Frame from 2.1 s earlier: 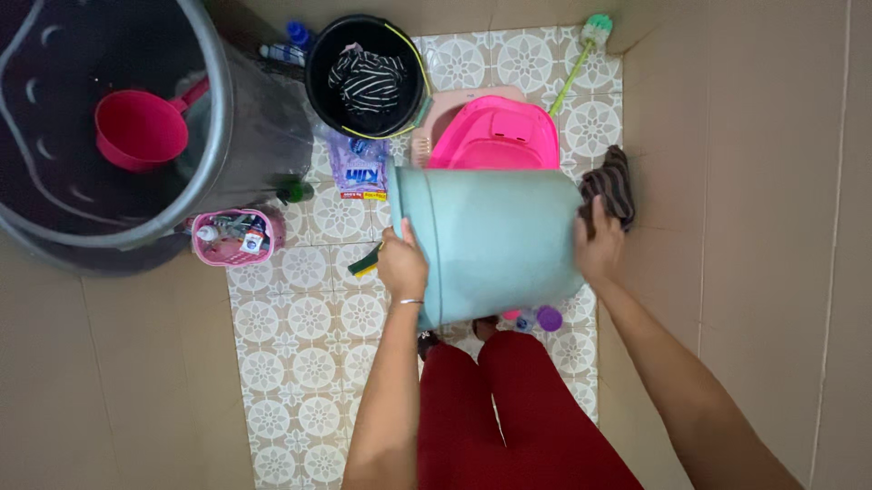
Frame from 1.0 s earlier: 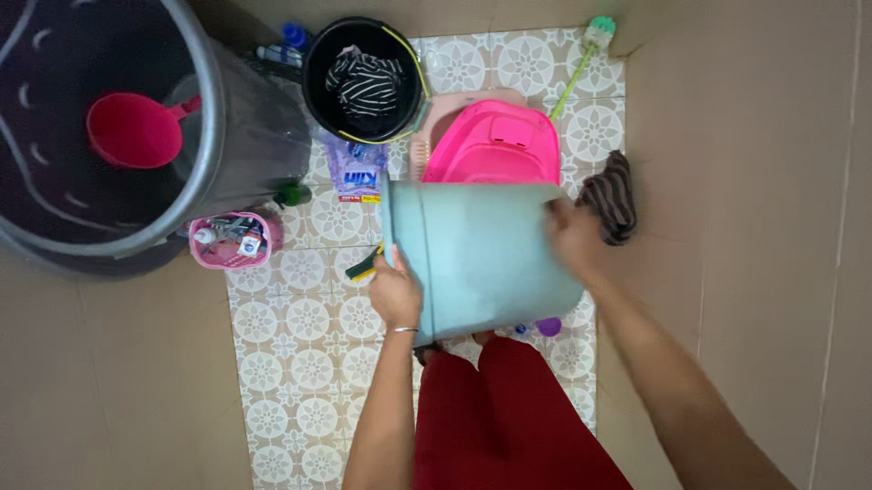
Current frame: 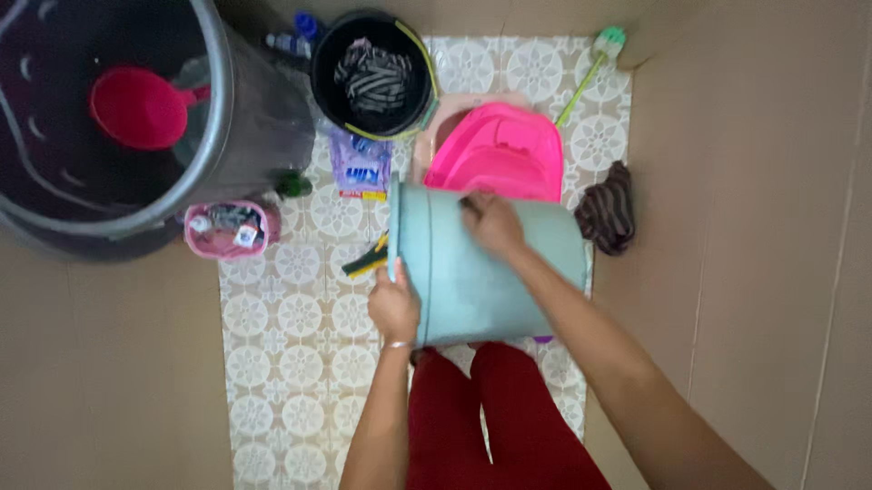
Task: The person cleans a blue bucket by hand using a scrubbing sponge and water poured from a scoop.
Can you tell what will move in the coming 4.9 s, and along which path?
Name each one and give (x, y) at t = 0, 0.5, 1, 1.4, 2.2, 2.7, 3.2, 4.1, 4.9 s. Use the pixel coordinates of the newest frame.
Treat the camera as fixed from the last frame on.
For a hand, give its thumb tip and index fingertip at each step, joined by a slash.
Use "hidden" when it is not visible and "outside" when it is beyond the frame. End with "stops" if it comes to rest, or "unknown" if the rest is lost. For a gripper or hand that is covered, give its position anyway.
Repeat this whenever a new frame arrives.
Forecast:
light blue bucket: (488, 267) (479, 224) (486, 256) (485, 256) (486, 254) (488, 255) (495, 259) (491, 281) (489, 279)
dark scrubbing sponge: (469, 210) (558, 205) (588, 206) (471, 231) (552, 187) (523, 184) (446, 273) (496, 220) (606, 255)
left hand: (398, 259)/(392, 273) (404, 278)/(404, 280) (400, 243)/(393, 255) (398, 257)/(392, 260) (406, 268)/(397, 266) (409, 261)/(402, 268) (401, 256)/(409, 258) (405, 251)/(397, 261) (406, 266)/(403, 278)
right hand: (468, 215)/(472, 197) (547, 210)/(567, 179) (576, 214)/(600, 189) (473, 242)/(475, 216) (547, 188)/(553, 184) (510, 190)/(521, 172) (441, 278)/(438, 247) (503, 220)/(511, 206) (616, 227)/(629, 218)

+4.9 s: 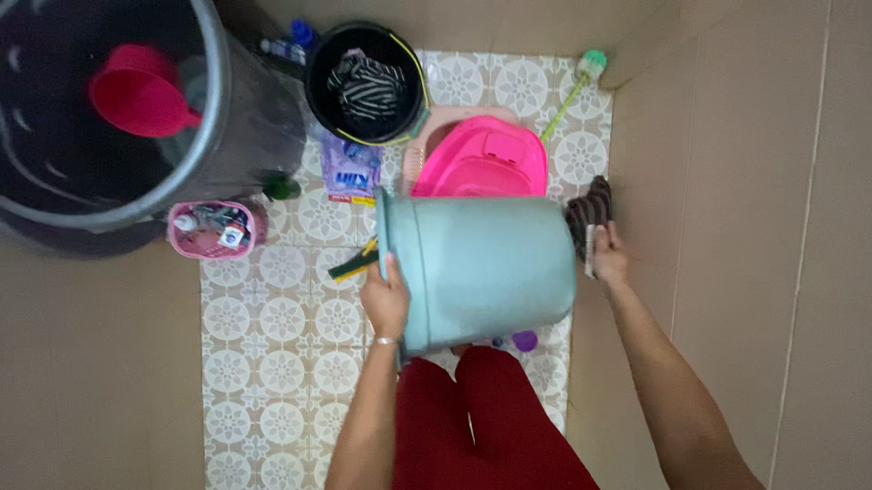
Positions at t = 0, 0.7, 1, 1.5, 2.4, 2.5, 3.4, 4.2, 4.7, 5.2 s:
light blue bucket: (476, 271) (476, 240) (474, 241) (465, 240) (477, 246) (476, 247) (478, 243) (481, 232) (416, 258) (158, 345)
dark scrubbing sponge: (590, 250) (554, 240) (520, 216) (497, 258) (470, 237) (486, 227) (582, 212) (497, 210) (548, 205) (315, 164)
left hand: (392, 257)/(388, 271) (409, 209)/(376, 218) (406, 210)/(373, 226) (396, 209)/(367, 223) (410, 248)/(388, 262) (409, 250)/(386, 260) (402, 226)/(395, 232) (405, 260)/(402, 267) (355, 278)/(351, 290) (162, 343)/(142, 357)
right hand: (599, 221)/(611, 214) (548, 245)/(570, 214) (520, 223)/(529, 210) (506, 262)/(528, 233) (472, 251)/(484, 217) (491, 238)/(498, 211) (569, 212)/(595, 193) (495, 219)/(511, 191) (540, 187)/(543, 194) (324, 176)/(327, 186)

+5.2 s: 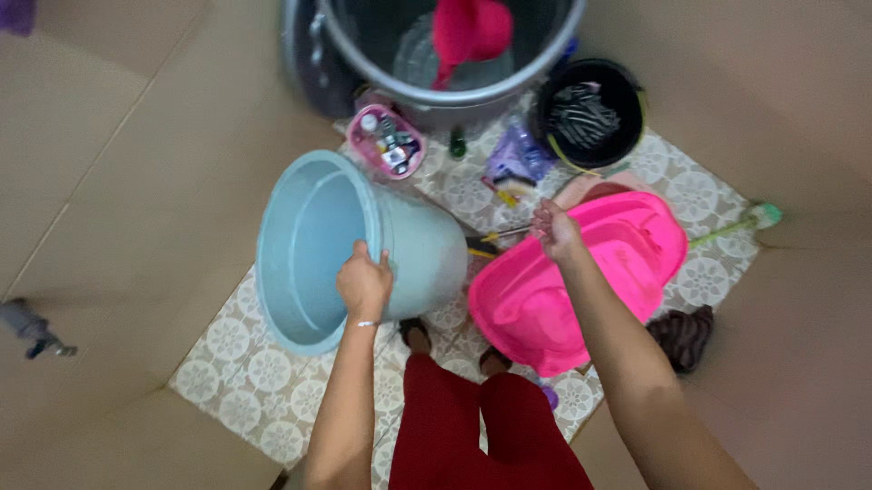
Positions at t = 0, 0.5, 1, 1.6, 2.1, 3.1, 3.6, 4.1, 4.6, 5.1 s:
light blue bucket: (357, 253) (301, 208) (323, 217) (307, 240) stops
dark scrubbing sponge: (514, 185) (463, 149) stops
pink baby bathtub: (578, 280) (578, 280) (578, 280) (578, 280) (599, 268) (626, 338) (658, 145) outside outside (697, 37)
left hand: (387, 251)/(368, 254) (358, 232)/(356, 225) (389, 256)/(374, 250) (483, 242)/(474, 232) (567, 201)/(558, 195) (640, 289)/(622, 277) (541, 235)/(525, 206) (393, 93)/(388, 91) (405, 78)/(397, 80) (367, 35)/(332, 33)
right hand: (543, 197)/(538, 205) (467, 193)/(466, 189) (444, 156)/(440, 146) (608, 274)/(615, 275) (683, 269)/(693, 274) (777, 221)/(814, 233) (823, 48)/outside outside outside (470, 14)/(475, 17)

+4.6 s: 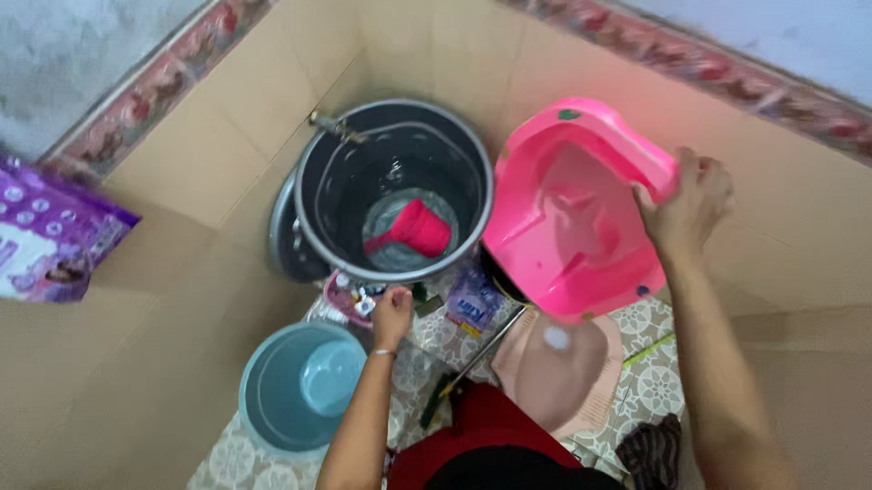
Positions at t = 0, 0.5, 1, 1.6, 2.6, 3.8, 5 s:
light blue bucket: (308, 388) (308, 388) (308, 388) (308, 388) (326, 393) (321, 392) (359, 432)
pink baby bathtub: (579, 211) (608, 233) stops
red-pink water scoop: (418, 229) (418, 229) (459, 216) (406, 202) (340, 363) (330, 372) (438, 186)
left hand: (410, 294)/(404, 293) (379, 257)/(352, 260) (360, 258)/(358, 270) (354, 258)/(347, 267) (381, 386)/(381, 384) (384, 407)/(373, 414) (372, 466)/(342, 484)
right hand: (634, 190)/(679, 155) (456, 236)/(461, 234) (414, 214)/(421, 224) (424, 216)/(430, 231) (388, 355)/(403, 355) (389, 388)/(391, 376) (477, 203)/(479, 195)

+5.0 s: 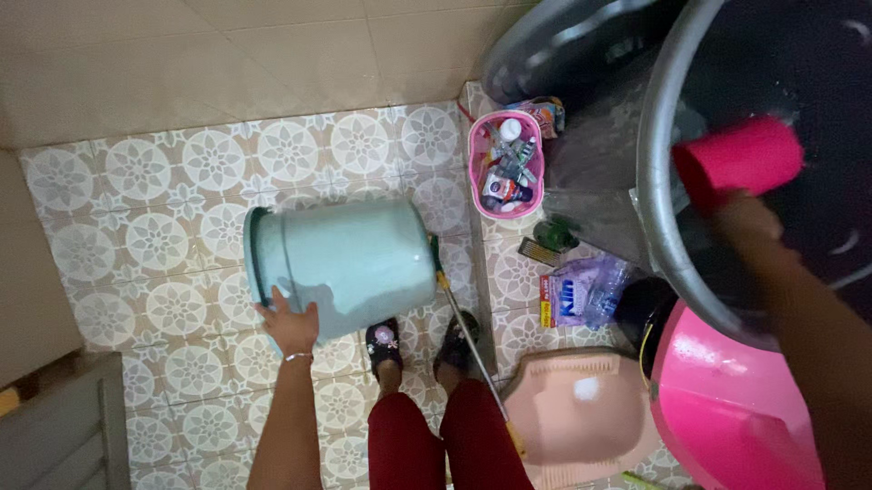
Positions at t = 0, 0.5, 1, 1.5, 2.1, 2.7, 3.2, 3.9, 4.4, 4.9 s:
light blue bucket: (341, 269) (347, 273) (334, 251) (297, 235) (317, 235) (299, 215) (282, 231) (346, 273) (342, 265) (323, 251)
red-pink water scoop: (737, 161) (746, 106) (580, 101) (363, 232) (408, 200) (425, 182) (351, 218) (768, 188) (750, 117) (651, 102)
left hand: (316, 304)/(271, 287) (331, 305)/(287, 284) (335, 305)/(304, 271) (344, 269)/(319, 231) (270, 218)/(233, 223) (269, 249)/(274, 263) (274, 275)/(236, 263) (393, 280)/(371, 264) (402, 275)/(384, 262) (477, 227)/(487, 219)
right hand: (712, 219)/(721, 212) (779, 175)/(744, 185) (576, 184)/(571, 199) (380, 271)/(403, 276) (407, 250)/(427, 248) (417, 236)/(436, 243) (371, 281)/(386, 269) (722, 216)/(733, 207) (737, 181)/(731, 195) (565, 214)/(576, 202)

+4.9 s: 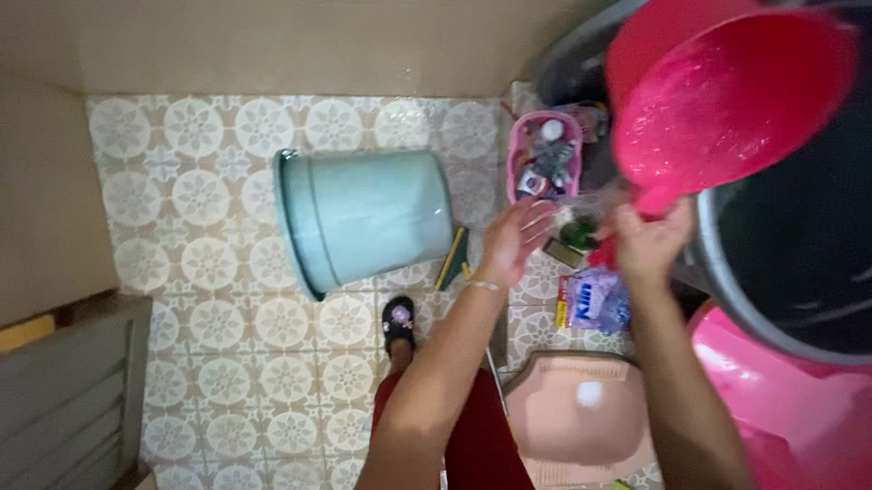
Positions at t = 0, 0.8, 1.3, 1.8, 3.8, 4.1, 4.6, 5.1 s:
light blue bucket: (362, 218) (330, 180) (345, 208) (360, 246) (373, 182) (371, 187) (354, 174) (360, 179)
red-pink water scoop: (729, 95) (406, 166) (431, 187) (436, 195) (747, 128) (721, 162) hidden hidden
left hand: (516, 211)/(526, 205) (337, 178)/(345, 195) (303, 244)/(299, 244) (297, 223)/(304, 253) (396, 273)/(375, 249) (351, 261)/(311, 251) (340, 259)/(318, 249) (385, 291)/(384, 284)
right hand: (620, 201)/(634, 190) (414, 232)/(434, 222) (428, 244)/(443, 245) (436, 246)/(452, 251) (748, 195)/(774, 188) (549, 194)/(561, 183) (445, 221)/(450, 211) (254, 273)/(284, 275)

